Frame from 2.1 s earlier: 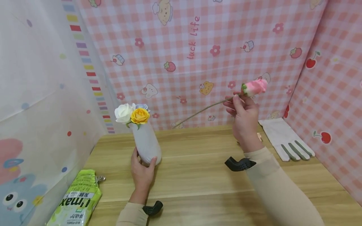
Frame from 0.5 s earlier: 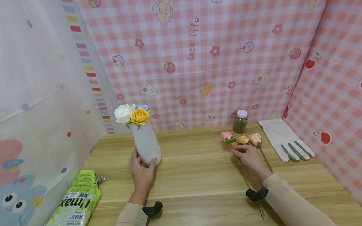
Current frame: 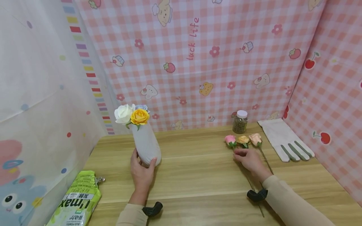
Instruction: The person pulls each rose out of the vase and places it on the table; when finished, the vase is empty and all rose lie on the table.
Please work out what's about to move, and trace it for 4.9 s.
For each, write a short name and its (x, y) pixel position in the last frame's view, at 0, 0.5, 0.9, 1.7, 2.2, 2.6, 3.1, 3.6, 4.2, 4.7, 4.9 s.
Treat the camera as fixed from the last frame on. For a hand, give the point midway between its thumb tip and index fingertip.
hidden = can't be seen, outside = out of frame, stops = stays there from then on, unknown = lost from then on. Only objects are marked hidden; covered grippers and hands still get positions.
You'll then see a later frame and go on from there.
right hand: (230, 151) (232, 154) (231, 157) (233, 159) (232, 157) (232, 157) (231, 149) (195, 135) (149, 127) (138, 128) (137, 129)

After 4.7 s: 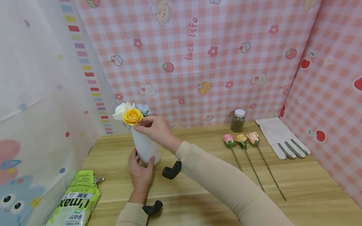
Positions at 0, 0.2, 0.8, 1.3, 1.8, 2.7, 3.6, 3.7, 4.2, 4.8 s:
yellow rose: (133, 117) (134, 116) (137, 114) (141, 103) (144, 107) (153, 94) (221, 89) (229, 91) (242, 113) (222, 129)
right hand: (137, 127) (136, 128) (137, 122) (139, 113) (143, 118) (147, 106) (200, 94) (208, 97) (225, 120) (221, 138)

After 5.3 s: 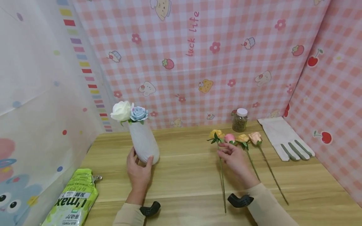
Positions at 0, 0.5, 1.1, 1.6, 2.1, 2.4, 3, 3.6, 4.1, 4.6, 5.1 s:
right hand: (215, 146) (217, 152) (215, 154) (216, 157) (219, 155) (219, 154) (219, 155) (218, 155) (220, 155) (219, 155) (214, 144)

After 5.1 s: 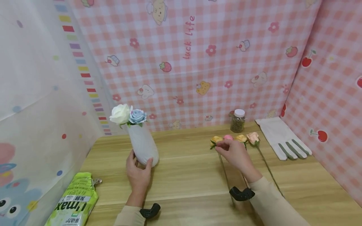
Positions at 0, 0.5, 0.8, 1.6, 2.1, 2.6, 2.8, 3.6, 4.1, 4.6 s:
blue rose: (137, 117) (137, 117) (137, 117) (136, 113) (144, 104) (143, 106) (146, 102) (191, 90) (241, 107) (236, 127)
right hand: (213, 145) (163, 130) (143, 124) (135, 119) (141, 116) (141, 118) (142, 114) (176, 97) (221, 112) (220, 132)

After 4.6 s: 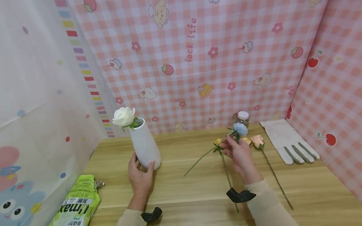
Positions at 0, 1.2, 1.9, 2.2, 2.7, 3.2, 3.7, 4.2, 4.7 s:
blue rose: (240, 130) (210, 140) (205, 142) (204, 145) (202, 146) (200, 149) (195, 151) (202, 144) (205, 146)
right hand: (223, 135) (206, 151) (205, 153) (205, 155) (205, 157) (204, 164) (200, 170) (203, 164) (204, 165)

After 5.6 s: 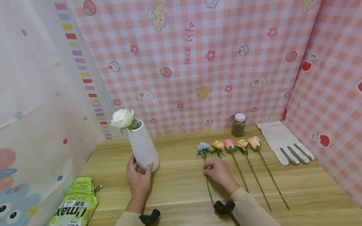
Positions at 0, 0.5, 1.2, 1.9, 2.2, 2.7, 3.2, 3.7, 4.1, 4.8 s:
white rose: (123, 119) (123, 119) (123, 119) (123, 118) (121, 122) (124, 118) (130, 115) (141, 109) (151, 106) (155, 103)
right hand: (201, 167) (187, 149) (132, 123) (129, 127) (129, 128) (131, 124) (135, 127) (143, 121) (147, 115) (147, 110)

